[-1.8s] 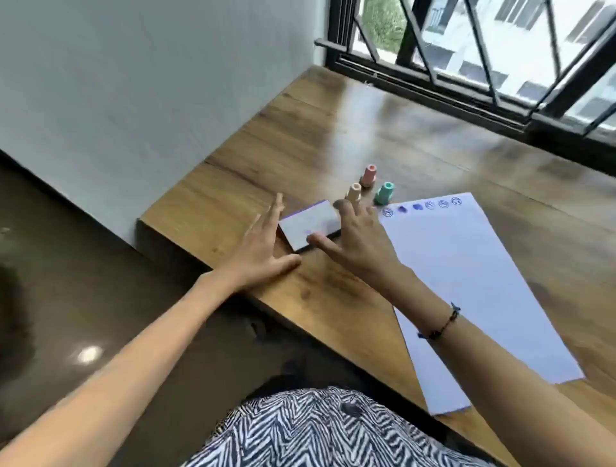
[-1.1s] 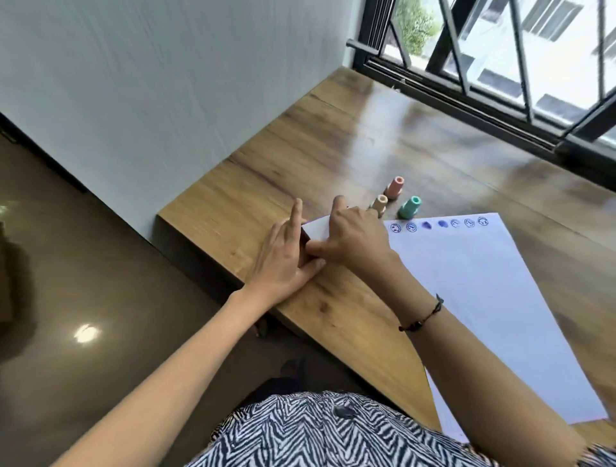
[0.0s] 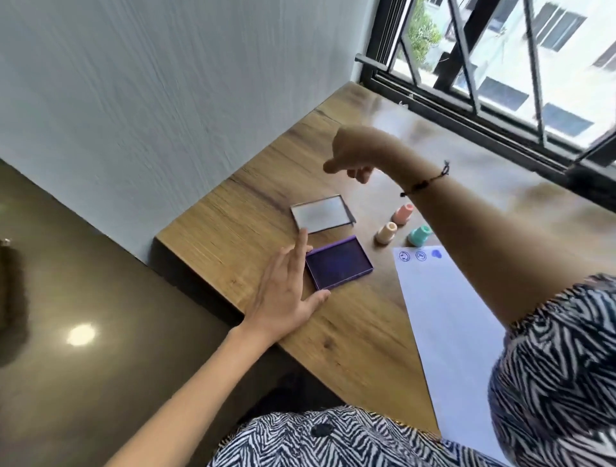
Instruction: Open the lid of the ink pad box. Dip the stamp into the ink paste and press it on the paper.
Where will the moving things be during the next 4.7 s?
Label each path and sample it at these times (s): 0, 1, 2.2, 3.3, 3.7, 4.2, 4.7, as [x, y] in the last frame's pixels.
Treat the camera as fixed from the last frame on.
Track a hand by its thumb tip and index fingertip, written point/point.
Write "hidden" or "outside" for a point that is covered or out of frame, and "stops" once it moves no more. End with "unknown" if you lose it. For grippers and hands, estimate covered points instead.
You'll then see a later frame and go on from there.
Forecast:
beige stamp: [387, 232] [358, 260] [335, 257] [340, 251] [412, 262] [406, 268] [406, 269]
beige stamp cap: hidden [348, 263] [309, 255] [306, 263] [422, 309] [417, 307] [416, 305]
left hand: [330, 292]/[304, 225] [351, 270]/[350, 252] [313, 258]/[309, 246] [309, 266]/[308, 253] [417, 310]/[421, 292] stops
right hand: [323, 171]/[344, 171] [362, 256]/[353, 267] [341, 256]/[335, 255] [345, 250]/[336, 248] [421, 259]/[414, 254] [414, 261]/[409, 262] [415, 264]/[413, 265]

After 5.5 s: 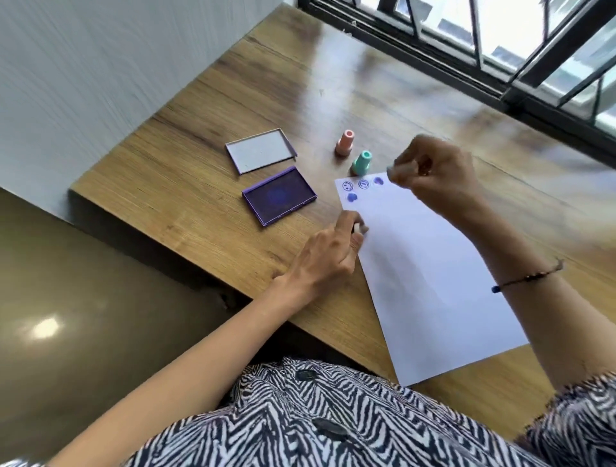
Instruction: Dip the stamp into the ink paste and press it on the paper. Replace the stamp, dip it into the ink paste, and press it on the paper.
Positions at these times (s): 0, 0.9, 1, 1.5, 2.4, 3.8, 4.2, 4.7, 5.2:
beige stamp: [400, 172] [382, 199] [381, 205] [374, 230] hidden [383, 150] stops
teal stamp: [362, 163] [362, 163] [362, 163] [362, 163] [364, 159] [275, 194] [272, 194] [356, 167] [374, 190]
beige stamp cap: [359, 228] [358, 210] [363, 213] [364, 231] hidden hidden hidden hidden hidden
teal stamp cap: hidden hidden hidden hidden hidden [239, 200] [241, 204] [321, 218] [373, 223]
left hand: [363, 231]/[362, 222] [360, 214]/[359, 202] [365, 216]/[366, 205] [365, 226]/[371, 228] [341, 200]/[350, 197] [241, 204]/[241, 196] [244, 206]/[244, 198] [325, 221]/[326, 205] [372, 227]/[371, 208]
right hand: [403, 171]/[396, 169] [371, 201]/[379, 194] [370, 206]/[379, 201] [367, 230]/[370, 228] [359, 164]/[359, 153] [279, 185]/[275, 179] [274, 186]/[273, 184] [354, 165]/[353, 160] [373, 192]/[373, 184]

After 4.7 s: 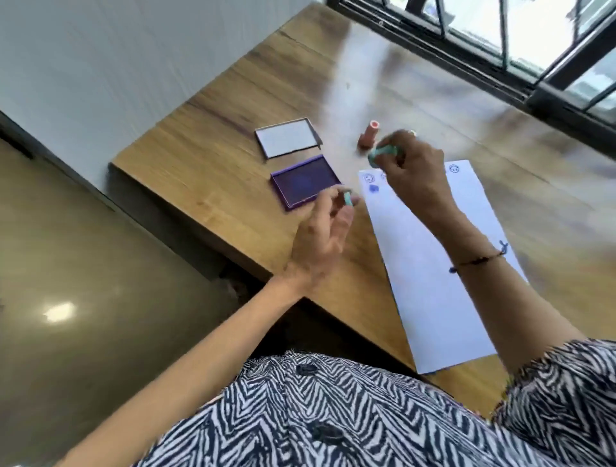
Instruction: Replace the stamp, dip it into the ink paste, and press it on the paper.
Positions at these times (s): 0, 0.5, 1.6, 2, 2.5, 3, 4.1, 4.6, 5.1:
teal stamp: [382, 154] [398, 179] [391, 185] [448, 178] [437, 185] [411, 182] [312, 183] [308, 180] [324, 164]
teal stamp cap: [347, 198] [396, 210] [393, 210] [395, 209] [394, 209] [377, 191] [286, 185] stops
left hand: [352, 200]/[352, 187] [395, 213]/[394, 195] [394, 211]/[392, 198] [397, 213]/[392, 201] [397, 213]/[394, 201] [374, 191]/[384, 186] [281, 179]/[287, 182] stops
right hand: [380, 152]/[379, 148] [396, 181]/[396, 174] [380, 186]/[389, 181] [447, 176]/[443, 180] [436, 180]/[431, 187] [406, 177]/[403, 176] [311, 185]/[314, 169] [309, 181]/[306, 173] [317, 165]/[316, 162]

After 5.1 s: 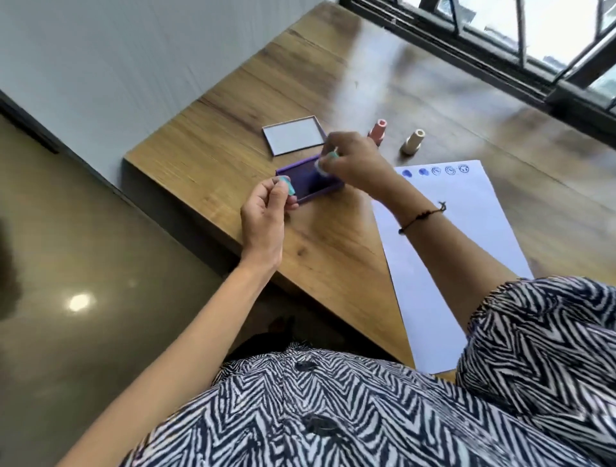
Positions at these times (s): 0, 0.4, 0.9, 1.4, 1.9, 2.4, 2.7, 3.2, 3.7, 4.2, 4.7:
teal stamp: [327, 162] [374, 170] [432, 179] [416, 178] [411, 180] [408, 182] [469, 157] [455, 189] [447, 190] [424, 201] [424, 199]
teal stamp cap: [287, 185] [286, 186] [407, 202] [410, 210] [408, 208] [408, 208] [407, 207] [407, 207] [402, 199] [406, 196] [414, 196]
left hand: [280, 180]/[288, 179] [283, 181]/[289, 179] [408, 204]/[399, 191] [412, 212]/[401, 195] [412, 208]/[402, 190] [415, 209]/[404, 193] [414, 209]/[404, 194] [413, 206]/[401, 192] [408, 201]/[400, 189] [407, 197]/[412, 189] [408, 191]/[414, 197]
right hand: [321, 163]/[320, 160] [298, 182]/[300, 168] [426, 181]/[426, 173] [419, 177]/[416, 169] [422, 177]/[414, 177] [418, 180]/[412, 179] [456, 160]/[463, 153] [451, 192]/[456, 184] [445, 193]/[448, 184] [420, 203]/[423, 194] [420, 197]/[426, 189]

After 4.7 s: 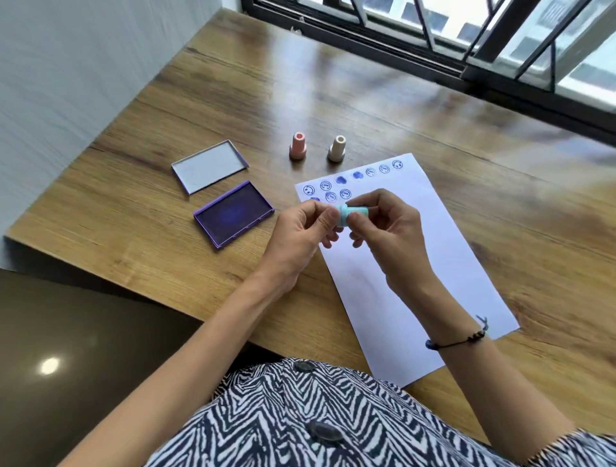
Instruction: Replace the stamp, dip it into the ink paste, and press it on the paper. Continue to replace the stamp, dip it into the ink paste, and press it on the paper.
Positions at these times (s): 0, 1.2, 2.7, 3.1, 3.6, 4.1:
beige stamp: [338, 147] [338, 147] [244, 205] [226, 217] [229, 209] [364, 180]
teal stamp: [353, 215] [302, 163] stops
beige stamp cap: hidden hidden [200, 232] [195, 240] [224, 229] [354, 213]
left hand: [336, 209]/[342, 215] [289, 174]/[298, 168] [207, 233]/[205, 230] [197, 243]/[197, 237] [227, 233]/[228, 225] [355, 218]/[347, 207]
right hand: [348, 215]/[350, 207] [336, 139]/[336, 130] [247, 195]/[242, 198] [230, 204]/[226, 201] [233, 196]/[231, 196] [371, 172]/[368, 170]

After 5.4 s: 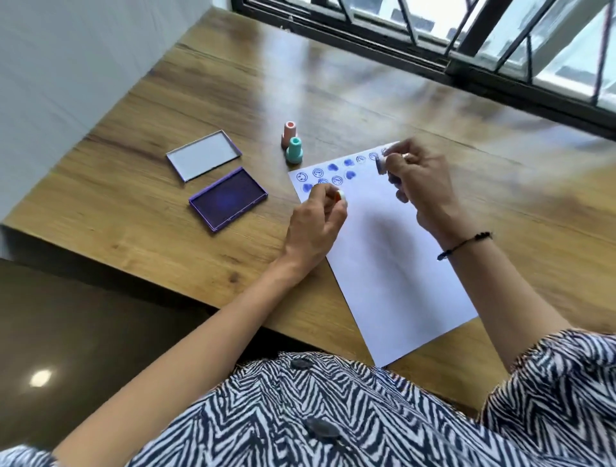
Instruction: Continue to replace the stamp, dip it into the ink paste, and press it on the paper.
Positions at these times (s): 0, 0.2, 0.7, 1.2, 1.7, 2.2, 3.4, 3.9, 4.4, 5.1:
beige stamp: [388, 164] [371, 174] [349, 192] [340, 189] [319, 143] [315, 147] stops
pink stamp: [289, 133] [289, 133] [289, 133] [289, 133] [289, 133] [289, 133] [223, 191] [216, 200] [336, 167] [358, 171]
pink stamp cap: hidden hidden hidden hidden hidden hidden [189, 203] [196, 205] [295, 186] [346, 195]
left hand: [342, 198]/[337, 192] [342, 197]/[338, 185] [337, 198]/[340, 190] [331, 190]/[333, 194] [299, 168]/[313, 173] [274, 177]/[286, 174] [188, 199]/[189, 196] [197, 205]/[198, 201] [296, 188]/[297, 182] [346, 201]/[342, 190]
right hand: [391, 161]/[387, 159] [369, 171]/[371, 170] [348, 186]/[346, 188] [341, 180]/[336, 187] [323, 134]/[319, 133] [279, 126]/[290, 118] [226, 182]/[229, 185] [210, 193]/[211, 186] [339, 162]/[335, 163] [365, 160]/[364, 162]

